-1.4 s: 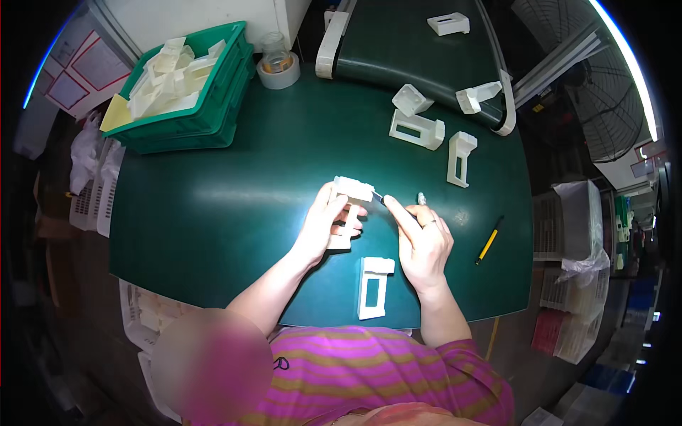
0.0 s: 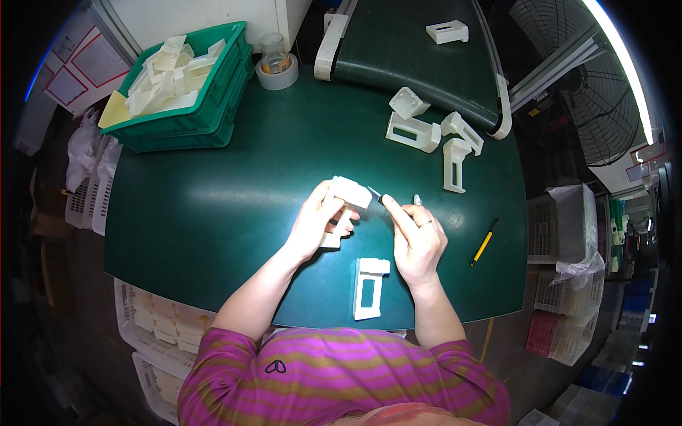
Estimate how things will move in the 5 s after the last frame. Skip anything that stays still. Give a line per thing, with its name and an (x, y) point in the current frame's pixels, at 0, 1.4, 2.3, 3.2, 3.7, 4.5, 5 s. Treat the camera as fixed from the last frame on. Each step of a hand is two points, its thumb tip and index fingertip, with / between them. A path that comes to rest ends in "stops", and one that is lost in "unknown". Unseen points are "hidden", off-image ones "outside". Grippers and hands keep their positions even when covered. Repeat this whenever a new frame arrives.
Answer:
white plastic bracket: (343, 209) outside hidden hidden hidden hidden hidden
white plastic bracket: (370, 288) (370, 288) (370, 288) (153, 242) (145, 240) stops
white plastic bracket: (455, 164) (455, 164) (455, 164) (454, 169) (340, 255) (350, 261) (351, 264)
black craft knife: (384, 201) hidden (453, 213) (453, 198) (406, 275) (381, 244) (382, 241)
left hand: (340, 195)/(351, 191) (238, 425)/outside (176, 298)/(169, 283) (152, 224)/(154, 208) (332, 235)/(361, 227) (345, 247)/(368, 235) (350, 255)/(369, 235)
right hand: (396, 222)/(388, 201) (417, 168)/(408, 165) (440, 209)/(443, 204) (451, 198)/(453, 190) (388, 270)/(389, 252) (395, 263)/(384, 243) (395, 261)/(386, 240)

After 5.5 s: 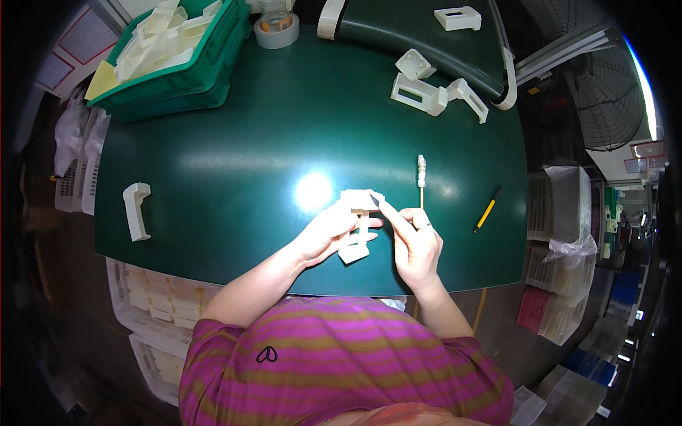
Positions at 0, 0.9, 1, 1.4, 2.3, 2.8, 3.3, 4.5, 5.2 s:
white plastic bracket: (356, 225) (334, 199) (336, 197) (343, 199) (209, 128) (157, 138) stops
white plastic bracket: (419, 96) (419, 96) (419, 96) (419, 96) (419, 96) (422, 95) (365, 209) stops
black craft knife: (382, 207) (379, 261) (391, 250) (429, 225) (430, 212) (429, 205) (427, 197) (383, 200) (376, 202)
wooden swab stick with white tip: (422, 193) (364, 241) (367, 237) (403, 213) (416, 204) (419, 214) stops
left hand: (357, 218)/(373, 197) (350, 212)/(326, 179) (351, 211)/(327, 179) (349, 212)/(332, 179) (224, 122)/(209, 109) (275, 160)/(275, 129) (353, 180)/(388, 189) (364, 209)/(374, 174) (368, 208)/(375, 175)
right hand: (398, 228)/(386, 206) (369, 245)/(368, 240) (371, 242)/(369, 238) (406, 215)/(403, 216) (424, 208)/(426, 201) (430, 106)/(448, 96) (406, 202)/(417, 162) (397, 210)/(389, 194) (387, 213)/(379, 196)

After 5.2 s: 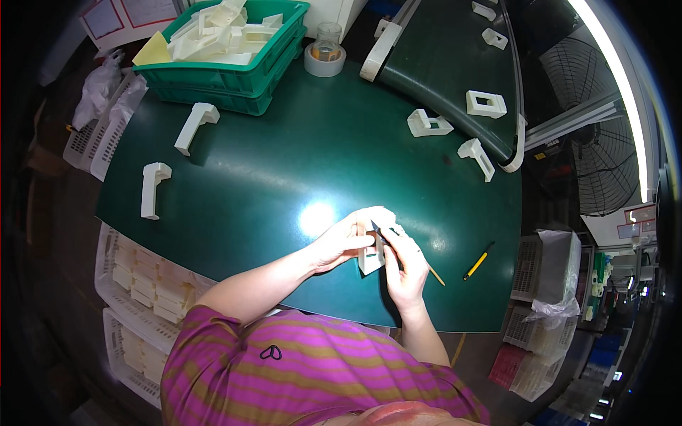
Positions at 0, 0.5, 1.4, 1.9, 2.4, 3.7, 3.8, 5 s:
right hand: (390, 248)/(387, 232) (384, 245)/(384, 226) (381, 243)/(384, 221) (380, 243)/(384, 222) (376, 246)/(380, 223) stops

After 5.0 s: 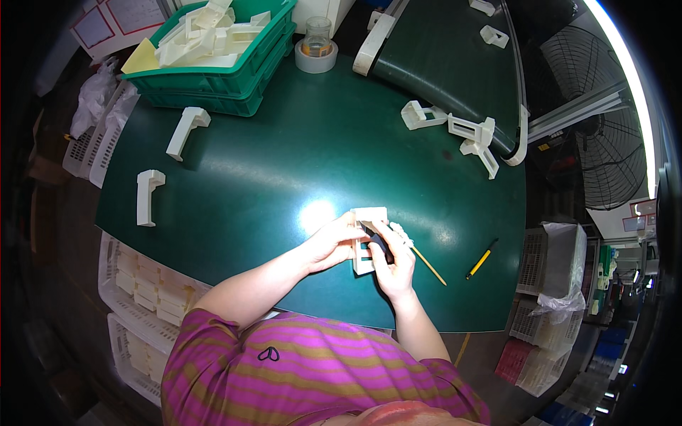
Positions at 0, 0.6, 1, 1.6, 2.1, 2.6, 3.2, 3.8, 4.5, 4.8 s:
white plastic bracket: hidden (365, 240) (365, 241) (367, 240) (348, 291) (346, 277) (337, 296) stops
black craft knife: (378, 242) (378, 242) (390, 244) (407, 247) (403, 265) (390, 261) (373, 287) (378, 283) (377, 287) (383, 279)

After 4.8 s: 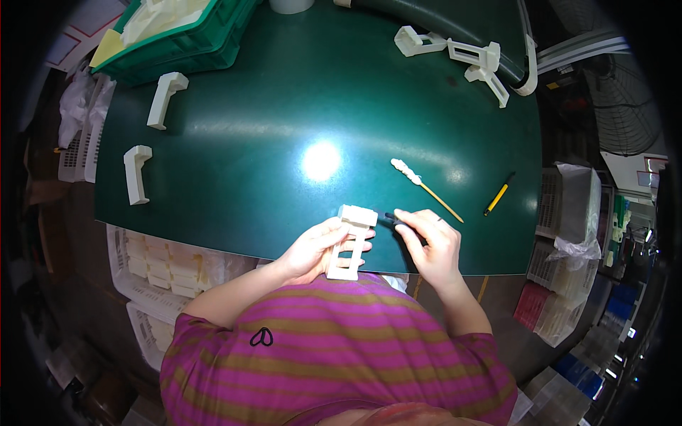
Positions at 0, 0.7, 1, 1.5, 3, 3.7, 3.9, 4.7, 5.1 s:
black craft knife: (394, 219) (389, 226) (389, 226) (396, 224) (457, 194) stops
wooden swab stick with white tip: (426, 189) (426, 189) (426, 189) (426, 189) (402, 214) (398, 216) (402, 223) (391, 208) (402, 209)
left hand: (347, 226)/(365, 221) (351, 233)/(365, 215) (351, 234)/(366, 216) (351, 234)/(364, 216) (330, 217)/(354, 217) (337, 221)/(365, 234) (338, 222)/(367, 238) (334, 214)/(365, 228) (339, 215)/(367, 227)
right hand: (403, 224)/(405, 213) (395, 235)/(397, 221) (396, 233)/(398, 221) (402, 231)/(405, 218) (401, 215)/(401, 212) (393, 219)/(395, 216) (396, 233)/(395, 229) (386, 212)/(383, 208) (399, 215)/(397, 211)

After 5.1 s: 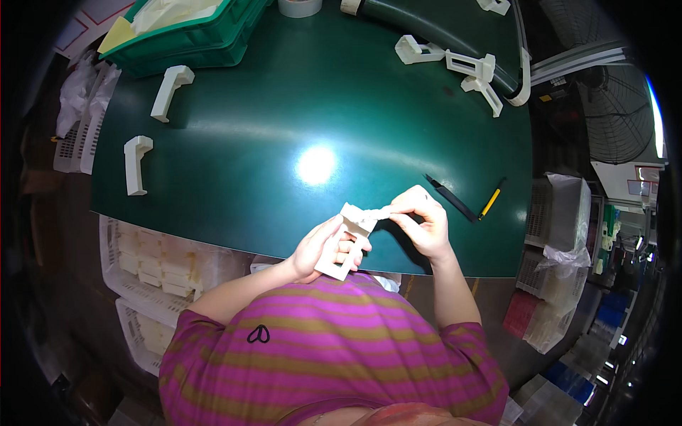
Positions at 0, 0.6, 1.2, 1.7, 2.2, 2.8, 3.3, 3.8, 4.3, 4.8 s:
white plastic bracket: (135, 163) (135, 163) (135, 163) (135, 163) (136, 167) (114, 209) (149, 322) hidden hidden hidden
white plastic bracket: (345, 242) (331, 206) (316, 217) (184, 164) (150, 166) (122, 198) (152, 315) hidden hidden hidden
white plastic bracket: (418, 50) (418, 50) (418, 50) (418, 50) (418, 50) (418, 50) (418, 50) (418, 50) (418, 50) (342, 116)
wooden swab stick with white tip: (399, 210) (424, 201) stops
left hand: (336, 215)/(363, 227) (308, 181)/(350, 184) (300, 203)/(321, 189) (195, 182)/(193, 163) (139, 164)/(119, 150) (118, 221)/(105, 210) (150, 319)/(146, 325) (137, 308)/(130, 319) (189, 201)/(191, 183) (357, 155)/(319, 93)
right hand: (395, 216)/(394, 212) (427, 206)/(428, 197) (358, 188)/(347, 189) (329, 210)/(320, 212) (329, 208)/(321, 209) (321, 208)/(313, 206) (285, 235)/(245, 208) (284, 237)/(244, 214) (348, 142)/(345, 119) (353, 125)/(358, 125)

